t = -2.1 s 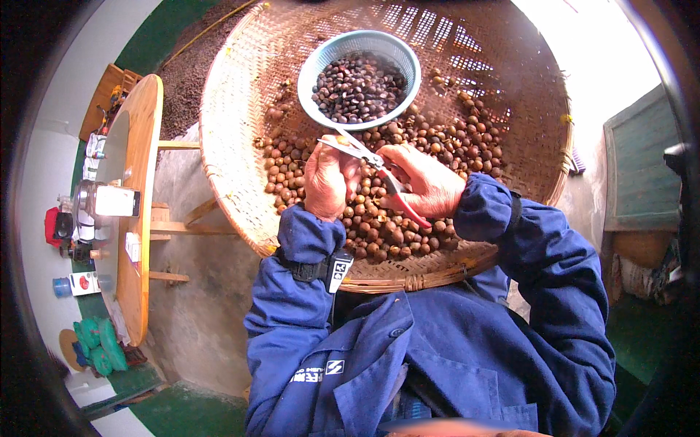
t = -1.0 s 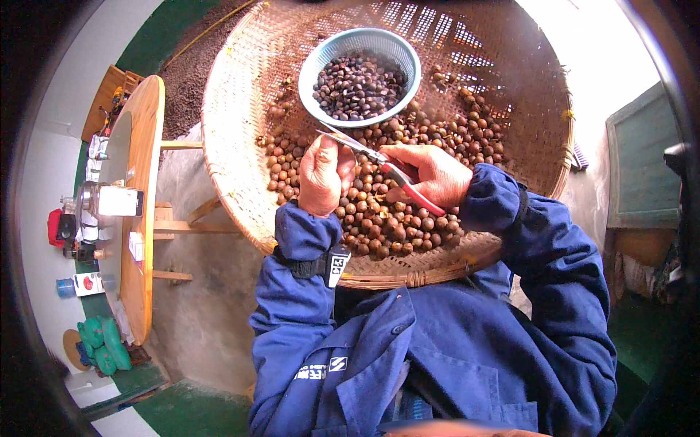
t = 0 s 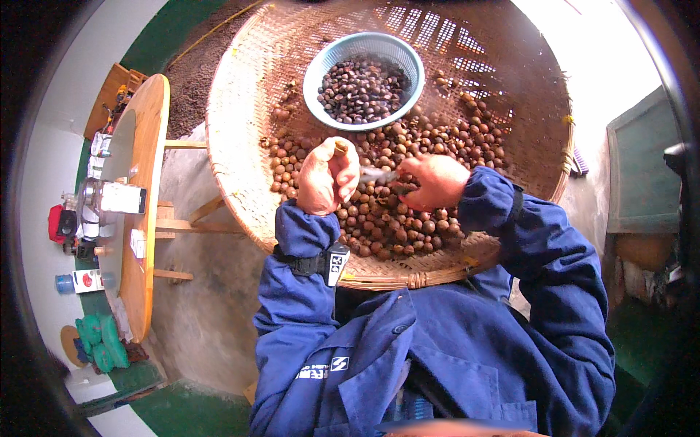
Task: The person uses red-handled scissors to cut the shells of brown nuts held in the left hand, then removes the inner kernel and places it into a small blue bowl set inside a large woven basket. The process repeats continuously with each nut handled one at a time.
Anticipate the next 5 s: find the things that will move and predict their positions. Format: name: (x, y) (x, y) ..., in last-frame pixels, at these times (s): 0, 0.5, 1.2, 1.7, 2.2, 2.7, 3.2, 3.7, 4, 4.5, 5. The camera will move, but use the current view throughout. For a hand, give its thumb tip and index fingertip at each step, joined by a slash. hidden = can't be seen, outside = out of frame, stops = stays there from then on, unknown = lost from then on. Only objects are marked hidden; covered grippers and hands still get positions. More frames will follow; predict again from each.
red-handled scissors: (392, 177) (399, 192) stops
brown nut: (339, 147) (385, 163) (382, 152) (391, 144) (387, 141) (385, 146) (383, 154) (386, 156) (380, 154) (379, 163) (383, 156)
left hand: (326, 138)/(347, 159) (383, 158)/(385, 185) (376, 155)/(386, 148) (388, 161)/(396, 152) (389, 146)/(396, 152) (387, 150)/(389, 153) (390, 153)/(392, 171) (370, 148)/(381, 172) (367, 144)/(378, 170) (365, 149)/(373, 179) (366, 147)/(371, 173)
right hand: (410, 196)/(408, 172) (388, 175)/(386, 162) (406, 161)/(398, 161) (394, 164)/(390, 148) (398, 151)/(390, 138) (392, 165)/(386, 147) (394, 166)/(387, 155) (398, 160)/(389, 160) (386, 153)/(381, 153) (391, 158)/(379, 159) (381, 159)/(374, 160)

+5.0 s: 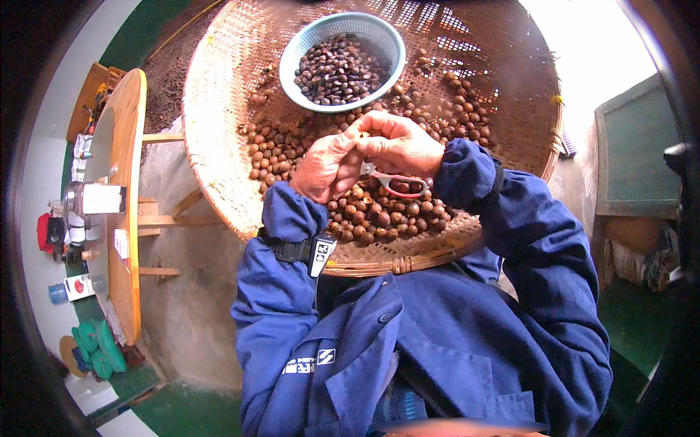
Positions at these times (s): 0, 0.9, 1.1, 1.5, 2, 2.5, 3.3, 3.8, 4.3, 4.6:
brown nut: hidden hidden hidden hidden (346, 152) (392, 144) (383, 154) (381, 133) (308, 114) (298, 113)
left hand: (344, 128)/(350, 155) (348, 185)/(345, 179) (356, 194)/(350, 189) (362, 190)/(357, 182) (342, 163)/(355, 147) (120, 201)/(117, 211) (130, 179)/(131, 178) (381, 144)/(376, 159) (306, 112)/(311, 112) (298, 111)/(299, 110)
right hand: (360, 140)/(352, 141) (520, 192)/(517, 186) (549, 175)/(545, 169) (592, 139)/(581, 127) (361, 173)/(354, 157) (395, 150)/(399, 147) (385, 169)/(385, 157) (380, 163)/(387, 146) (394, 168)/(398, 152) (391, 185)/(384, 160)

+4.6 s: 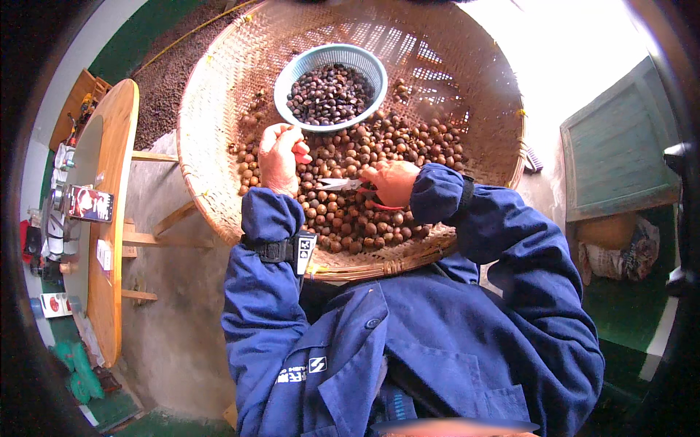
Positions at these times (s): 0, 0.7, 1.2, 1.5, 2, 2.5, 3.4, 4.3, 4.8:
red-handled scissors: (363, 185) (368, 171) (351, 156) (351, 156) (355, 156) (354, 156) (352, 159) (352, 193) (350, 198)
brown nut: (294, 130) (282, 124) (309, 132) (310, 134) (308, 135) (305, 133) (303, 135) (298, 133) (361, 151)
left hand: (295, 128)/(295, 127) (276, 126)/(284, 120) (300, 131)/(321, 137) (300, 132)/(322, 140) (297, 133)/(319, 142) (295, 130)/(315, 140) (287, 130)/(312, 144) (285, 126)/(306, 145) (359, 152)/(367, 178)
right hand: (375, 200)/(368, 178) (382, 189)/(385, 183) (356, 192)/(357, 151) (357, 193)/(352, 152) (364, 187)/(353, 161) (362, 187)/(353, 162) (360, 191)/(350, 164) (369, 210)/(365, 192) (362, 163)/(355, 153)

